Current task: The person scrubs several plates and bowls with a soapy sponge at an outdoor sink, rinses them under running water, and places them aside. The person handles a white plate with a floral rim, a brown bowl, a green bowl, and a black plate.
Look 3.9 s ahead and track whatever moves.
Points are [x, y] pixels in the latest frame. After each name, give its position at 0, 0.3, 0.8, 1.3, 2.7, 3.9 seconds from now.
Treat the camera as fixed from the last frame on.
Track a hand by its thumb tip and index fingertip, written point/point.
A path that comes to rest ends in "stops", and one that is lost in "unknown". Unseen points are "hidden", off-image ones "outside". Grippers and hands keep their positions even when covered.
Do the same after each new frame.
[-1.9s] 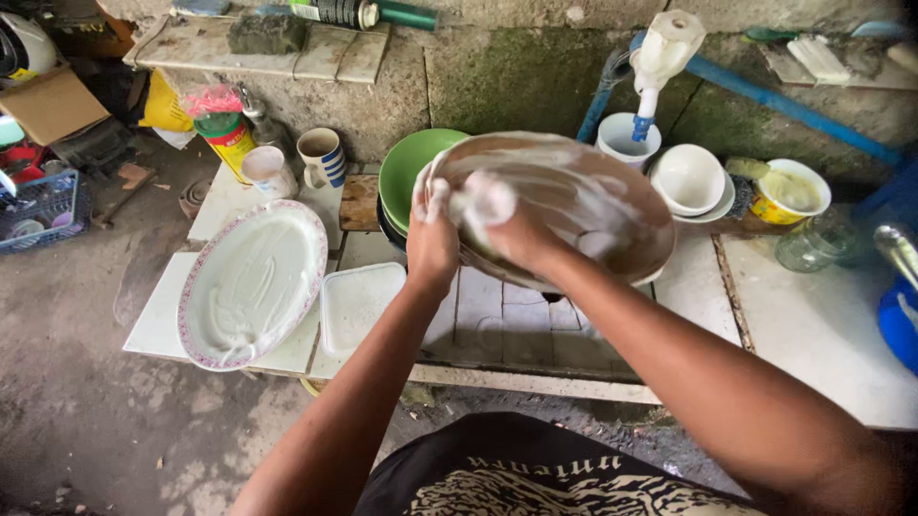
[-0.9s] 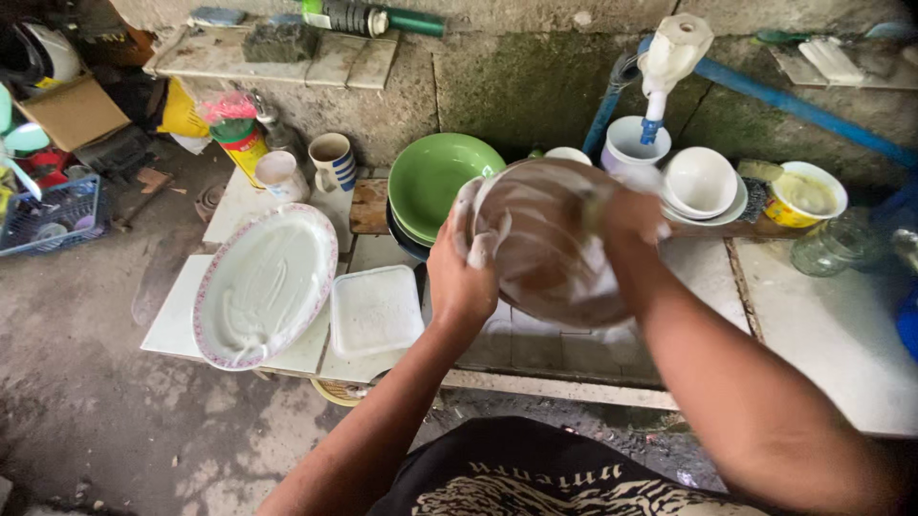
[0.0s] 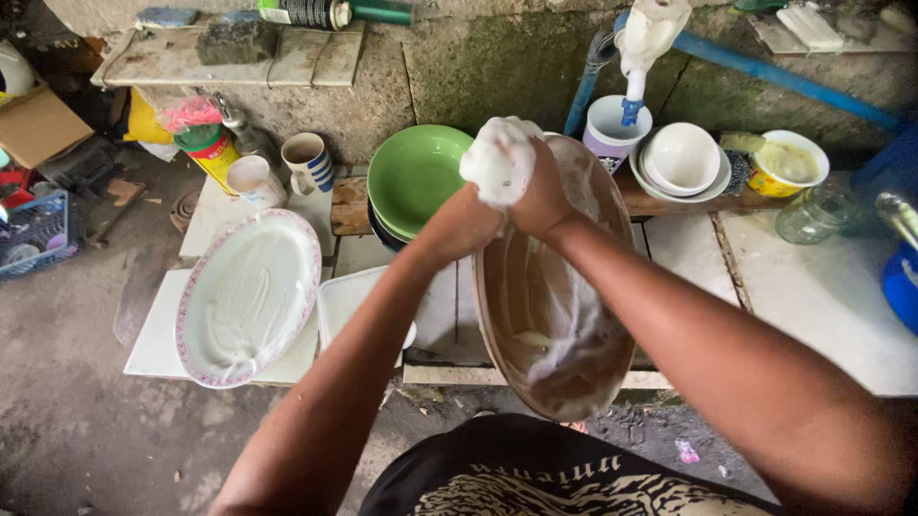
brown oval dish: [555, 280] [579, 271] [573, 234] [536, 201] [620, 226] [675, 228]
yellow soapy sponge: [499, 165] [565, 118] [513, 126] [491, 234] [574, 260] [577, 164]
left hand: [507, 217]/[514, 217] [510, 208]/[496, 177] [486, 155]/[474, 142] [453, 134]/[438, 120] [534, 177]/[500, 150] [567, 185]/[530, 161]
right hand: [487, 171]/[487, 154] [532, 118]/[550, 111] [485, 171]/[492, 153] [480, 241]/[473, 224] [569, 278]/[549, 255] [582, 182]/[575, 162]

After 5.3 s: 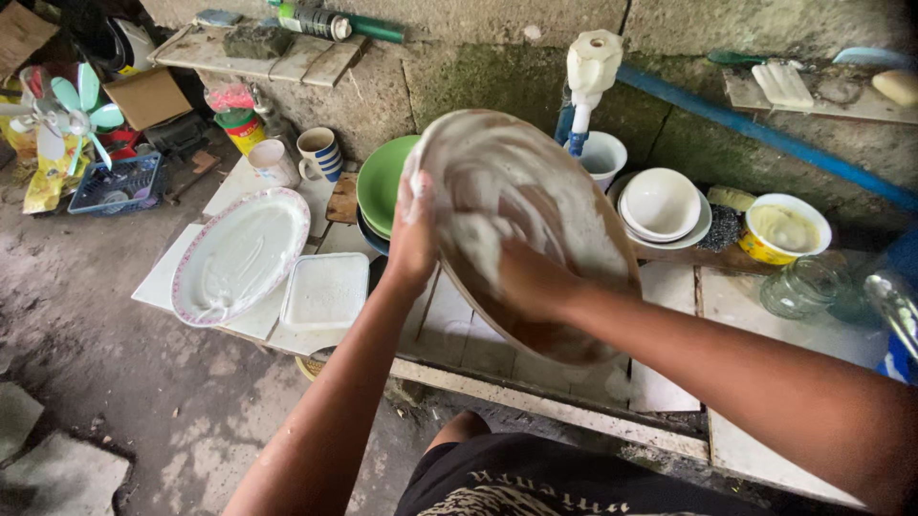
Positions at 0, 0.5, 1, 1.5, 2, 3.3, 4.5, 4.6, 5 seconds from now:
brown oval dish: [526, 235] [574, 249] [468, 169] [529, 209] [519, 212] [559, 275] [471, 223] [485, 229] [507, 249]
yellow soapy sponge: [480, 244] [513, 171] [519, 231] [484, 197] [463, 218] [508, 182] [527, 263] [521, 214] [461, 272]
left hand: [422, 173]/[419, 149] [489, 193]/[465, 164] [366, 156]/[349, 124] [427, 179]/[420, 153] [417, 164]/[417, 149] [477, 181]/[475, 168] [376, 173]/[369, 154] [392, 183]/[388, 169] [413, 202]/[428, 212]
right hand: [480, 268]/[469, 237] [479, 191]/[480, 168] [518, 246]/[509, 228] [473, 203]/[463, 182] [441, 222]/[434, 202] [521, 183]/[506, 168] [540, 264]/[518, 268] [535, 226]/[504, 216] [435, 266]/[427, 248]

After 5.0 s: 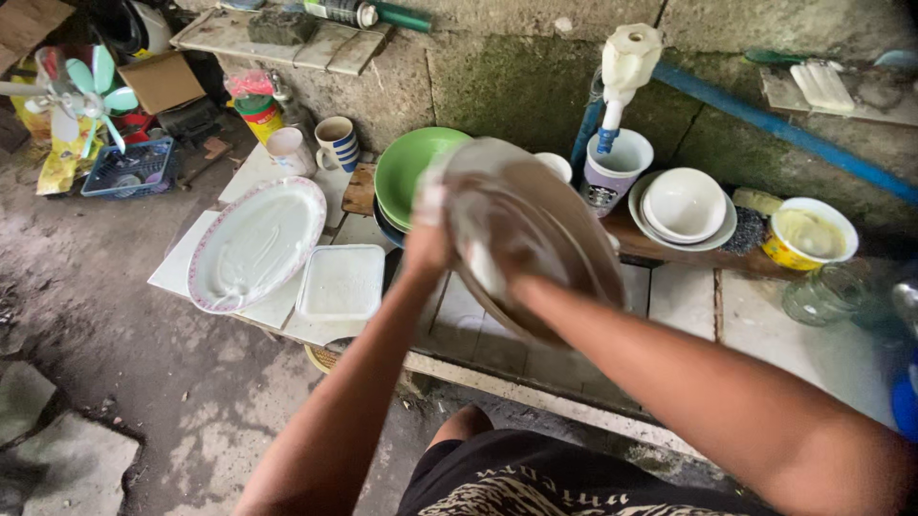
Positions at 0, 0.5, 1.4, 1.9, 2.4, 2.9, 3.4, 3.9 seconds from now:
brown oval dish: [531, 239] [506, 242] [624, 282] [624, 275] [614, 263] [594, 255] [588, 261] [568, 239]
yellow soapy sponge: [485, 261] [579, 251] [558, 262] [572, 269] [570, 247] [577, 245] [675, 201] [601, 211]
left hand: [438, 190]/[451, 201] [411, 190]/[430, 203] [498, 231]/[526, 258] [500, 229]/[529, 255] [536, 235]/[525, 246] [550, 212]/[527, 235] [515, 221]/[506, 259] [552, 211]/[542, 217]
right hand: [460, 255]/[451, 236] [553, 263]/[543, 250] [561, 251]/[570, 250] [579, 229]/[584, 234] [596, 230]/[597, 239] [579, 240]/[580, 234] [661, 190]/[658, 196] [610, 183]/[616, 187]

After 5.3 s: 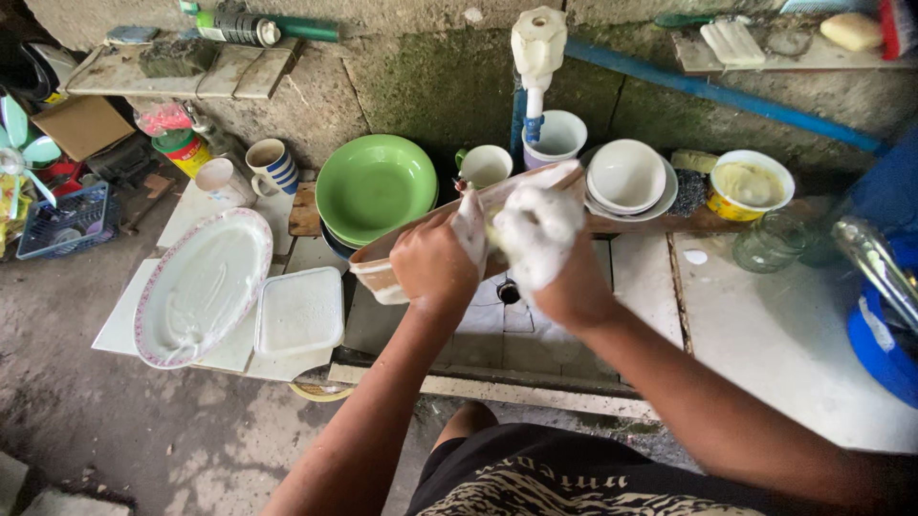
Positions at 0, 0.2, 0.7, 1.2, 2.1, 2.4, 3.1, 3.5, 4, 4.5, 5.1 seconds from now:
brown oval dish: [473, 229] [480, 235] [480, 245] [526, 246] [530, 216] [522, 226] [509, 239] [514, 256] [571, 256] [595, 261] [577, 237]
yellow soapy sponge: [519, 226] [599, 175] [567, 180] [570, 161] [461, 234] [528, 179] [553, 146] [546, 170] [645, 180] [506, 257] [512, 277]
left hand: [477, 208]/[463, 221] [470, 213]/[458, 236] [459, 200]/[444, 240] [482, 224]/[471, 251] [391, 216]/[432, 204] [394, 209]/[427, 194] [462, 176]/[463, 214] [476, 189]/[454, 224] [509, 210]/[490, 238] [498, 201]/[506, 221] [467, 202]/[489, 209]
right hand: [514, 231]/[509, 228] [580, 176]/[568, 167] [555, 180]/[545, 170] [547, 142]/[538, 152] [460, 247]/[450, 234] [494, 174]/[498, 164] [529, 139]/[526, 145] [516, 172]/[511, 178] [624, 142]/[604, 150] [566, 253]/[567, 242] [552, 270]/[555, 252]

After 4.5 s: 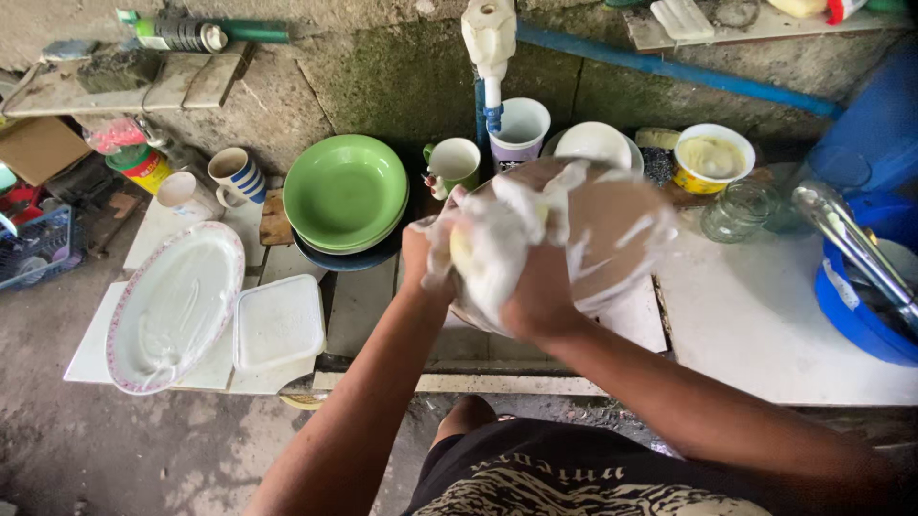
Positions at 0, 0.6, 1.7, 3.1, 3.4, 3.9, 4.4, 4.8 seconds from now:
brown oval dish: [562, 244] [545, 222] [548, 244] [483, 271] [423, 284] [249, 301] [187, 305] [182, 300]
yellow soapy sponge: [476, 247] [483, 266] [672, 169] [587, 236] [505, 226] [363, 244] [364, 266] [413, 280]
left hand: [460, 190]/[473, 210] [431, 194]/[455, 199] [478, 201]/[468, 249] [387, 271]/[370, 268] [294, 286]/[332, 283] [103, 353]/[147, 348] [89, 353]/[97, 356] [152, 314]/[97, 325]
right hand: [536, 238]/[536, 227] [522, 255]/[524, 237] [666, 149]/[653, 150] [570, 251]/[565, 239] [490, 245]/[489, 226] [334, 227]/[339, 227] [338, 243]/[353, 248] [397, 252]/[409, 255]

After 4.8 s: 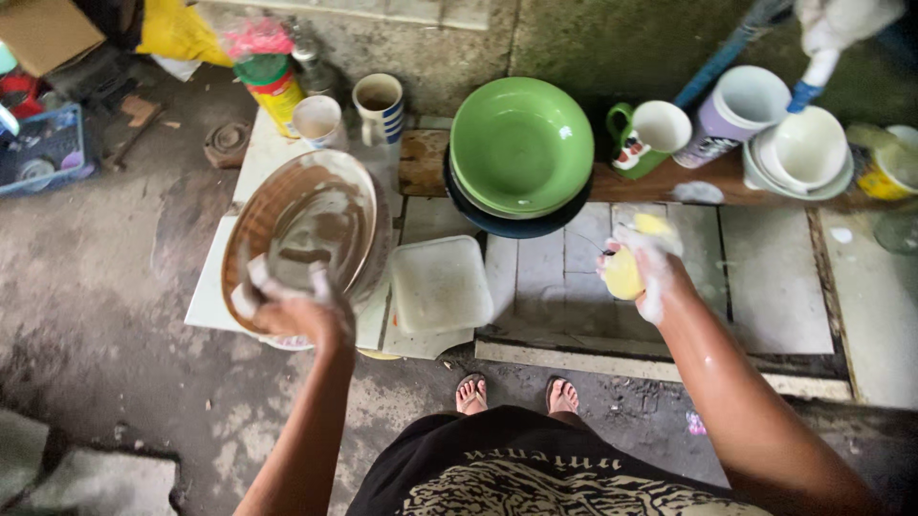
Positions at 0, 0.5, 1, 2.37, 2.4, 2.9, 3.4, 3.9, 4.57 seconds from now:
yellow soapy sponge: [628, 261] [650, 263] [591, 199] [733, 296] [747, 301] [900, 368] outside outside outside
stack of green bowls: [521, 148] [521, 148] [510, 153] [671, 252] [684, 256] [848, 302] [888, 310] [879, 311] [860, 317]
black plate with a bluish rim: [516, 226] [516, 226] [500, 231] [643, 333] [655, 338] [793, 376] [828, 383] [830, 390] [814, 393]
left hand: [319, 268]/[255, 274] [453, 218]/[444, 218] [462, 181]/[461, 179] [620, 267]/[593, 243] [631, 270]/[603, 247] [778, 311]/[725, 270] [812, 311]/[754, 277] [802, 306]/[749, 298] [793, 308]/[796, 302]
right hand: [615, 228]/[619, 231] [639, 236]/[638, 242] [573, 186]/[575, 190] [702, 287]/[698, 276] [715, 291]/[710, 279] [868, 347]/[858, 343] [903, 345]/[904, 346] [904, 333]/outside [915, 341]/[889, 333]

